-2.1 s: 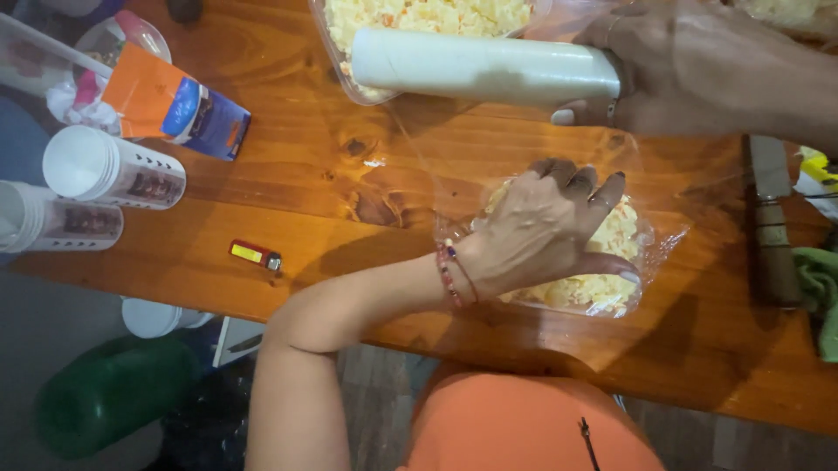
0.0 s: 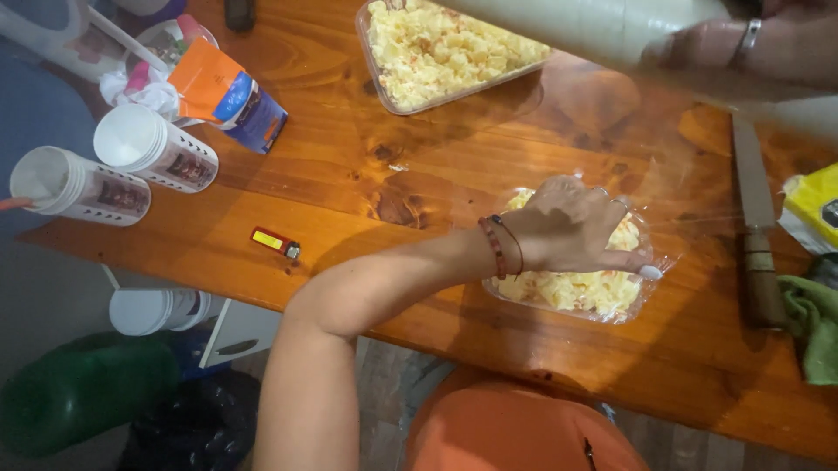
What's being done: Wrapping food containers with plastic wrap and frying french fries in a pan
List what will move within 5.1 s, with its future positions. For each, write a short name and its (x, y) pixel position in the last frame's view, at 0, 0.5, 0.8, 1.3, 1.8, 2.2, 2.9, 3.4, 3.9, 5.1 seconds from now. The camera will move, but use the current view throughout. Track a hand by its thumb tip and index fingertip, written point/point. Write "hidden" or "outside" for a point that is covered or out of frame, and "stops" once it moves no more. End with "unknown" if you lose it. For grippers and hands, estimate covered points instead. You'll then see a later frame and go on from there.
roll of plastic wrap: hidden hidden (640, 189) (574, 353) (561, 347) (558, 345) (548, 344) stops
left hand: (656, 273)/(609, 219) (642, 257)/(614, 212) (587, 290)/(592, 293) (504, 423)/(495, 376) (541, 300)/(565, 260) (535, 311)/(568, 250) (485, 200)/(473, 160) (499, 188)/(480, 195) (456, 193)/(470, 195) (492, 221)/(502, 225)

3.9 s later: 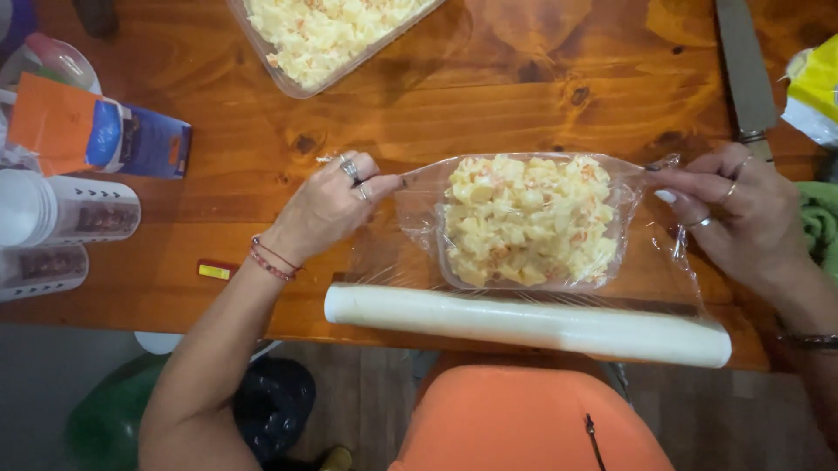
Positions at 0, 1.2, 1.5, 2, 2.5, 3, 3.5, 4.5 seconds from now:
roll of plastic wrap: (528, 323) (528, 323) (528, 323) (528, 323) (536, 304) (507, 262) (494, 247) (543, 226)
clear container of potato salad: (530, 222) (527, 218) (528, 218) (531, 223) (531, 227) (436, 237) (405, 228) (414, 218)
left hand: (384, 182)/(400, 180) (435, 201)/(451, 200) (433, 194)/(442, 195) (464, 129)/(450, 140) (544, 151)/(495, 158) (406, 183)/(380, 206) (359, 204)/(375, 179) (362, 187)/(397, 177)
right hand: (671, 192)/(655, 177) (623, 213)/(601, 199) (612, 213)/(606, 194) (676, 365)/(645, 369) (625, 339)/(595, 325) (529, 250)/(535, 219) (497, 221)/(521, 193) (528, 179)/(512, 168)

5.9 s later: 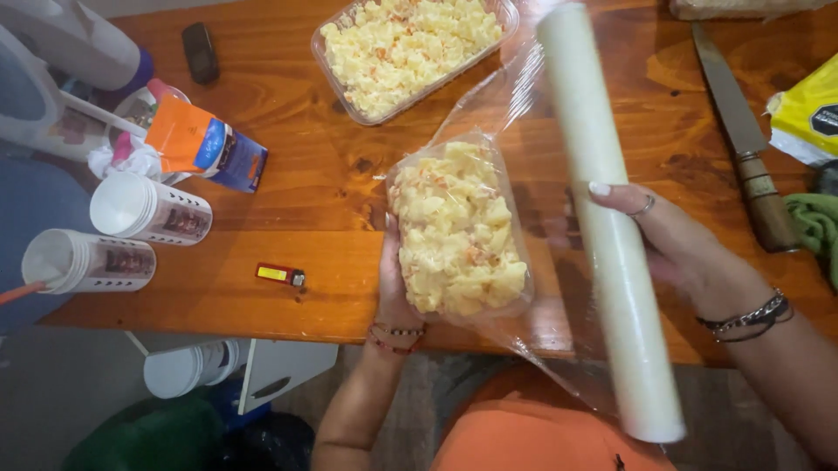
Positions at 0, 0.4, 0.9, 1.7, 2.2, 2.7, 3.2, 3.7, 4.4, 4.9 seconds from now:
roll of plastic wrap: (609, 222) (635, 222) (679, 216) (773, 321) (763, 319) (732, 357) (544, 432) (533, 403) (506, 422) (507, 398)
clear container of potato salad: (458, 229) (450, 235) (451, 241) (490, 212) (511, 219) (502, 222) (533, 236) (526, 248) stops
large knife with wooden handle: (748, 153) (748, 153) (748, 153) (748, 153) (748, 153) (748, 153) (748, 153) (748, 153) (748, 153) (674, 220)
left hand: (391, 216)/(445, 197) (385, 221)/(438, 199) (384, 228)/(431, 208) (460, 172)/(484, 174) (519, 201)/(513, 166) (582, 244)/(603, 212) (576, 300)/(618, 302) (484, 447)/(467, 407) (483, 436)/(498, 401) (495, 402)/(488, 380)
right hand: (594, 193)/(563, 205) (625, 196)/(582, 196) (672, 189)/(631, 190) (785, 283)/(730, 295) (768, 296)/(730, 297) (749, 367)/(709, 337) (564, 461)/(550, 423) (549, 418)/(540, 397) (707, 326)/(713, 320) unknown

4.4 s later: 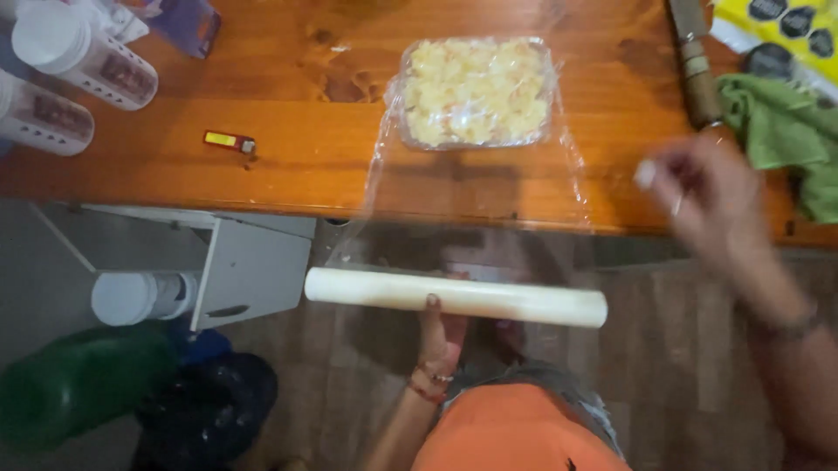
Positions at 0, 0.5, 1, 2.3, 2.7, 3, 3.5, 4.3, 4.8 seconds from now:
roll of plastic wrap: (456, 297) (459, 282) (457, 286) (445, 298) (449, 297) (450, 296) (452, 296) (444, 294) (436, 295)
large knife with wooden handle: (689, 37) (621, 85) (540, 142) (439, 249) (499, 254) (561, 264) (583, 279) (657, 287) (670, 315)
left hand: (432, 298)/(450, 275) (446, 275)/(442, 262) (448, 277)/(454, 263) (440, 288)/(440, 273) stops

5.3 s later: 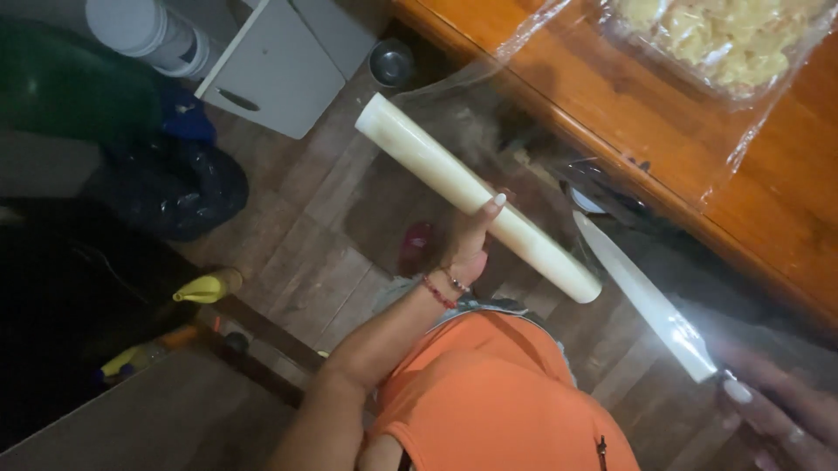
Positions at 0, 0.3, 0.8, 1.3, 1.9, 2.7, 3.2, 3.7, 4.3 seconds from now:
roll of plastic wrap: (481, 199) (467, 199) (451, 190) (422, 174) (416, 173) (297, 201) (255, 194) (239, 165) (220, 128)
large knife with wooden handle: (704, 369) (643, 289) (552, 205) (479, 131) (435, 89) (285, 186) hidden hidden outside
left hand: (503, 199)/(493, 189) (499, 203)/(498, 197) (494, 197)/(490, 190) (472, 188)/(469, 181) (461, 187)/(449, 190) (327, 203)/(319, 202) (297, 183)/(286, 179) (275, 156)/(295, 140) (271, 138)/(271, 112)
right hand: (741, 388)/(704, 334) (673, 304)/(645, 269) (567, 202)/(540, 193) (484, 122)/(467, 124) (438, 79)/(445, 121) (319, 183)/(287, 167) unknown

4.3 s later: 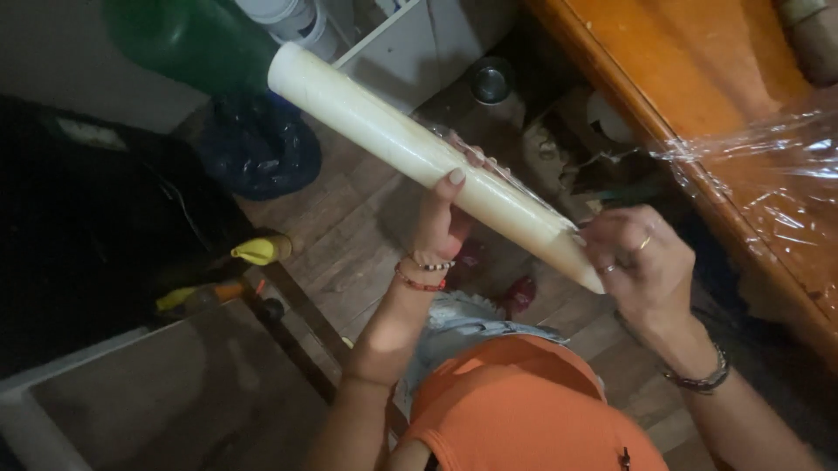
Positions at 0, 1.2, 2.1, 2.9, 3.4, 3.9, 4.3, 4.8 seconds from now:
roll of plastic wrap: (443, 167) (504, 127) outside outside outside outside stops
left hand: (461, 175)/(459, 147) (504, 121)/(505, 93) outside outside outside outside (802, 126)/(814, 88) (806, 125)/(780, 116)
right hand: (603, 238)/(590, 239) (612, 292)/(627, 272) (689, 88)/(783, 23) (728, 142)/(814, 107) (656, 67)/(761, 6) outside outside outside

